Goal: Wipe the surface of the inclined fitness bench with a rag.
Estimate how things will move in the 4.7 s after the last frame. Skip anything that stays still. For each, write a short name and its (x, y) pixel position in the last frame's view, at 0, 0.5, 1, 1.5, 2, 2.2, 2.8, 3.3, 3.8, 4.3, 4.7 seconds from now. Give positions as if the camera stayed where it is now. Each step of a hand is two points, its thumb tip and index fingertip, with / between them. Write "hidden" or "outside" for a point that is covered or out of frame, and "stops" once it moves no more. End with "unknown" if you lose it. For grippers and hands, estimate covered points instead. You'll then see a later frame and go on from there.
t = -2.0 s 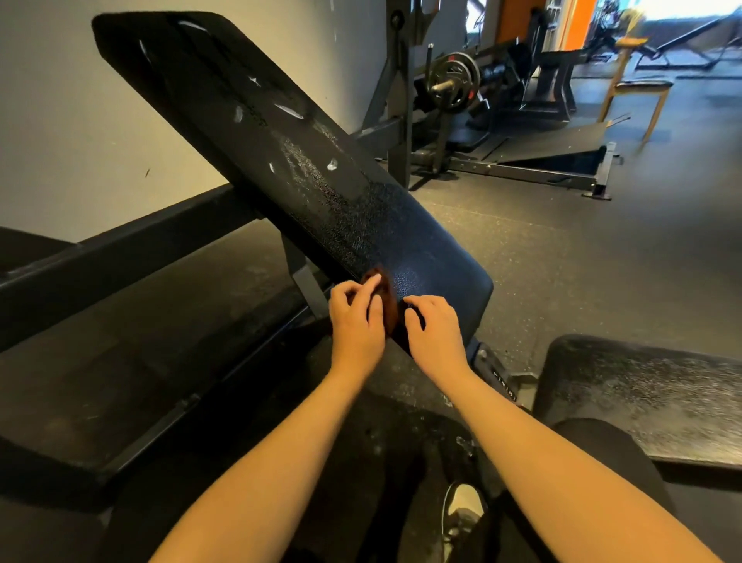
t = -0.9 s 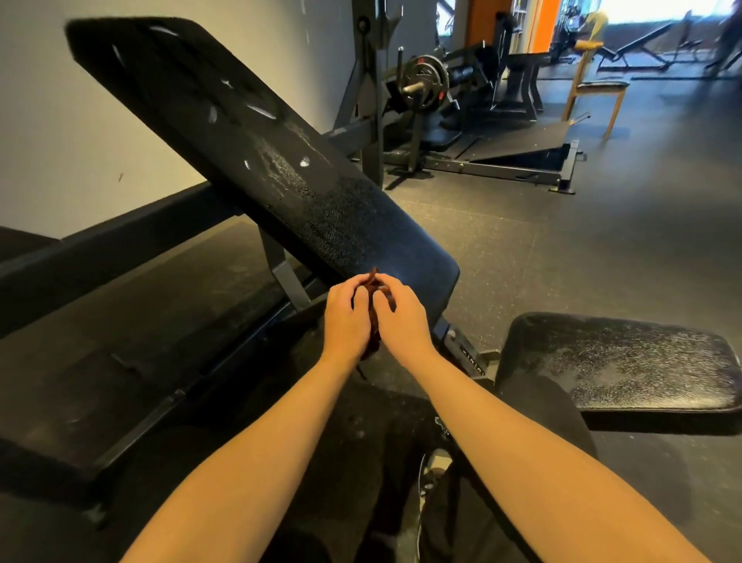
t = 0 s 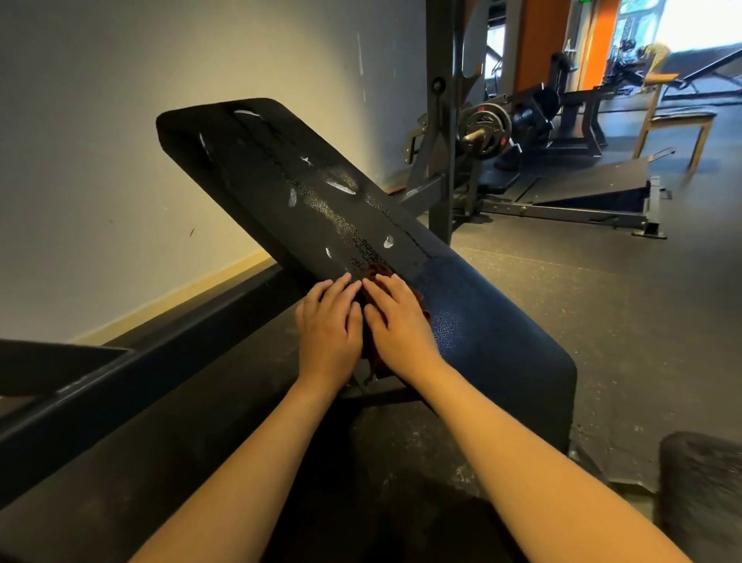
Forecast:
dark reddish-brown rag: (385, 316) (369, 308) (358, 307) (361, 308) (366, 309) (358, 322) (283, 238) (322, 257) (322, 264) (327, 266) (304, 247)
left hand: (353, 302)/(355, 282) (333, 289)/(339, 275) (324, 289)/(327, 269) (322, 292)/(325, 269) (322, 290)/(325, 268) (317, 292)/(316, 269) (293, 249)/(288, 231) (319, 270)/(324, 244) (336, 284)/(342, 263) (347, 283)/(349, 267) (322, 255)/(323, 240)
right hand: (371, 304)/(369, 278) (363, 290)/(356, 269) (352, 276)/(350, 258) (356, 271)/(355, 255) (346, 272)/(346, 256) (345, 290)/(339, 275) (337, 256)/(332, 250) (349, 261)/(348, 252) (357, 263)/(352, 256) (364, 263)/(358, 254) (355, 266)/(352, 256)

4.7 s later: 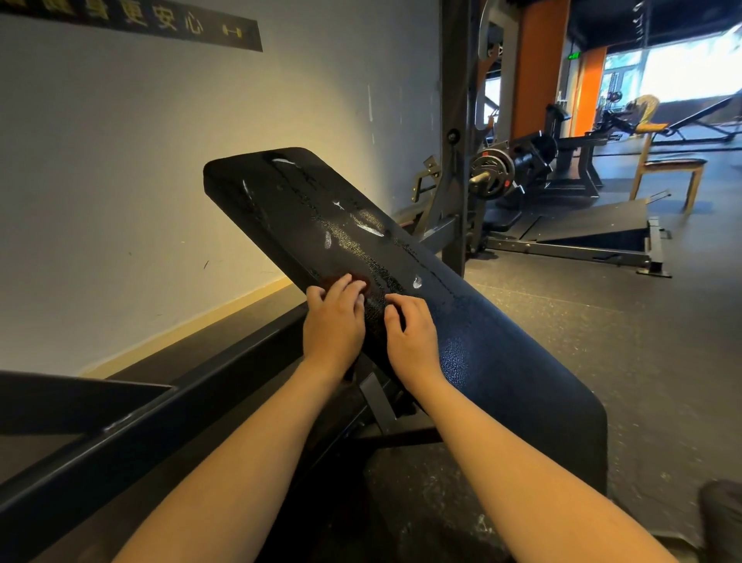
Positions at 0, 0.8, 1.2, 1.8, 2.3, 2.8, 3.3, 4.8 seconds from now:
dark reddish-brown rag: (341, 288) (391, 334) (366, 283) (357, 282) (355, 275) (402, 279) (423, 283) (429, 266)
left hand: (359, 296)/(359, 280) (361, 299)/(367, 284) (338, 296)/(336, 276) (340, 298)/(334, 274) (335, 279)/(341, 271) (382, 289)/(382, 278) (405, 293)/(397, 280) (407, 292)/(396, 277)
right hand: (392, 307)/(387, 297) (403, 311)/(397, 284) (356, 290)/(346, 270) (360, 286)/(352, 268) (350, 285)/(339, 267) (398, 297)/(387, 277) (423, 296)/(413, 278) (429, 275)/(420, 257)

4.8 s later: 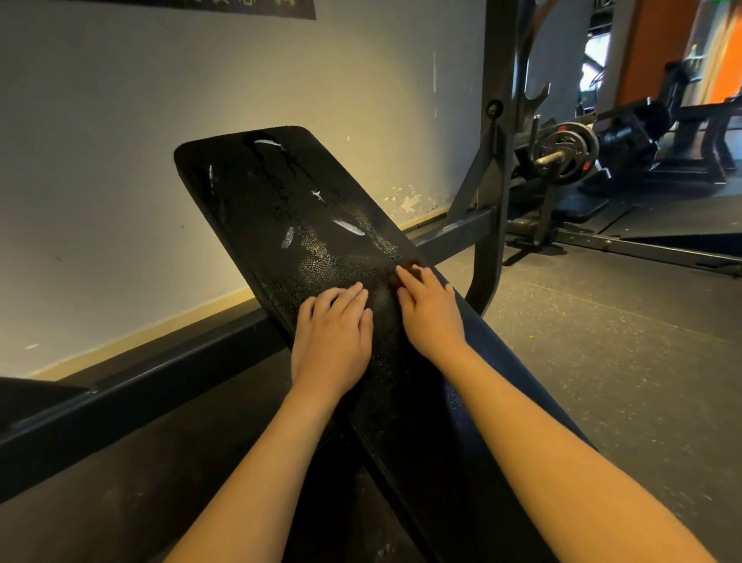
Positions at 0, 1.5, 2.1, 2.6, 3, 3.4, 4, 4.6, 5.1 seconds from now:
dark reddish-brown rag: (408, 276) (456, 291) (431, 278) (421, 262) (436, 271) (448, 281) (451, 289) (347, 269) (268, 276)
left hand: (363, 310)/(360, 289) (408, 305)/(401, 287) (387, 297)/(382, 281) (362, 291)/(355, 275) (372, 298)/(366, 277) (400, 306)/(396, 288) (400, 309)/(399, 296) (303, 306)/(304, 281) (237, 301)/(248, 282)
right hand: (405, 288)/(401, 264) (446, 303)/(447, 279) (416, 302)/(415, 274) (408, 280)/(405, 261) (429, 284)/(428, 268) (441, 299)/(438, 280) (441, 307)/(441, 286) (338, 293)/(333, 271) (257, 302)/(254, 276)

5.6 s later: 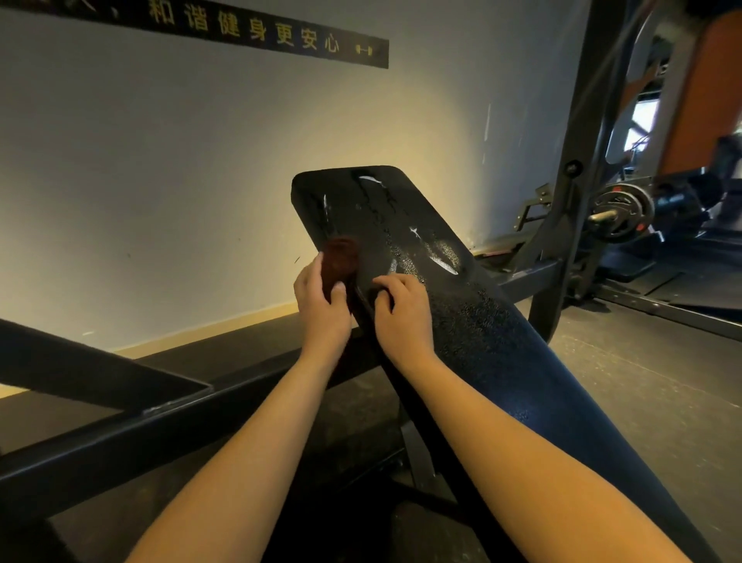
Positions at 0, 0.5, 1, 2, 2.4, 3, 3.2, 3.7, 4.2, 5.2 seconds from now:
dark reddish-brown rag: (340, 265) (369, 289) (372, 294) (376, 286) (363, 265) (392, 304) (395, 299) (405, 278) (387, 268) (388, 275)
left hand: (340, 280)/(321, 254) (359, 290)/(353, 275) (362, 293)/(365, 280) (376, 295)/(379, 281) (362, 268)/(362, 257) (376, 302)/(380, 286) (374, 282)/(385, 270) (371, 273)/(377, 262) (374, 284)/(372, 265) (372, 293)/(371, 271)
right hand: (383, 290)/(376, 278) (387, 295)/(384, 292) (392, 295)/(391, 285) (393, 293)/(392, 282) (400, 284)/(396, 276) (402, 308)/(401, 288) (391, 293)/(395, 267) (394, 290)/(403, 263) (387, 288)/(380, 265) (396, 290)/(389, 270)

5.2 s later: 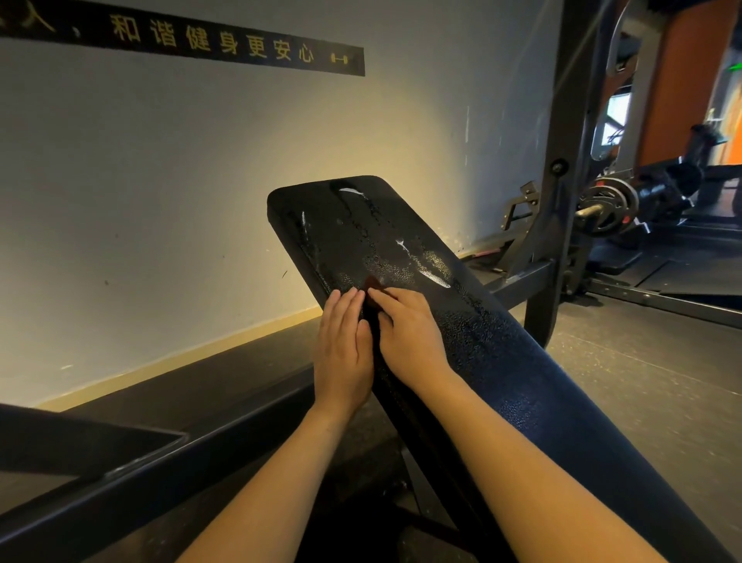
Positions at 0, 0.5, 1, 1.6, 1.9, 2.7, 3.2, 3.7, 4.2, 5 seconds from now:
dark reddish-brown rag: (376, 295) (376, 295) (372, 294) (402, 279) (371, 289) (457, 284) (500, 289) (468, 284) (448, 272) (432, 285)
left hand: (360, 316)/(357, 291) (360, 318)/(357, 291) (358, 321)/(356, 293) (357, 321)/(357, 294) (358, 319)/(357, 293) (402, 314)/(400, 292) (438, 313)/(436, 287) (434, 308)/(436, 289) (413, 291)/(410, 272) (412, 292)/(411, 275)
right hand: (386, 312)/(377, 289) (384, 308)/(375, 288) (385, 309)/(374, 291) (410, 287)/(403, 268) (379, 310)/(368, 291) (459, 310)/(447, 288) (505, 306)/(495, 286) (465, 293)/(462, 274) (449, 283)/(441, 266) (434, 302)/(422, 287)

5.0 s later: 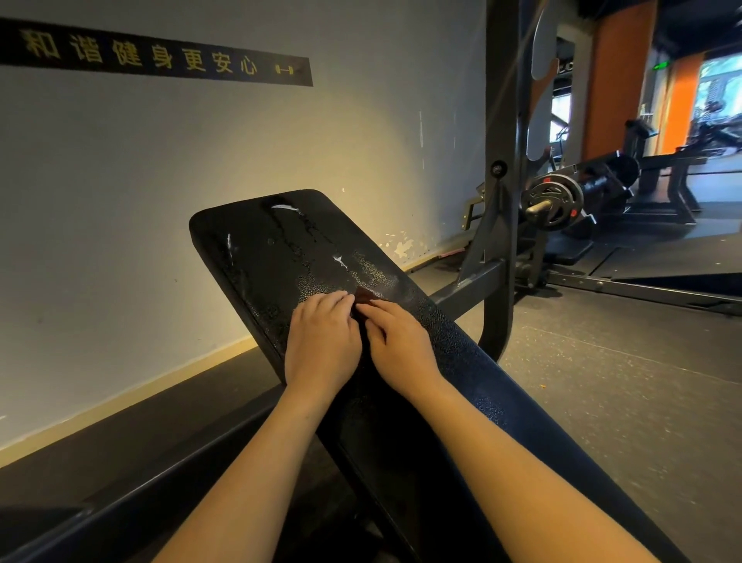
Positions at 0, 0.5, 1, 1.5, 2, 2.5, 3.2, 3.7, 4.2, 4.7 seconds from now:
dark reddish-brown rag: (369, 302) (366, 298) (372, 301) (368, 306) (366, 307) (386, 330) (400, 329) (374, 312) (367, 307) (387, 294)
left hand: (346, 312)/(347, 293) (348, 314)/(348, 294) (350, 319)/(347, 294) (349, 318)/(347, 294) (350, 315)/(350, 291) (369, 310)/(378, 295) (382, 297)/(397, 279) (340, 307)/(341, 286) stops
right hand: (371, 320)/(359, 305) (371, 316)/(358, 299) (370, 321)/(367, 299) (371, 323)/(365, 303) (368, 325)/(359, 306) (392, 297)/(386, 288) (393, 308)/(395, 285) (363, 314)/(366, 293) (358, 302)/(353, 287) (368, 291)/(369, 273)

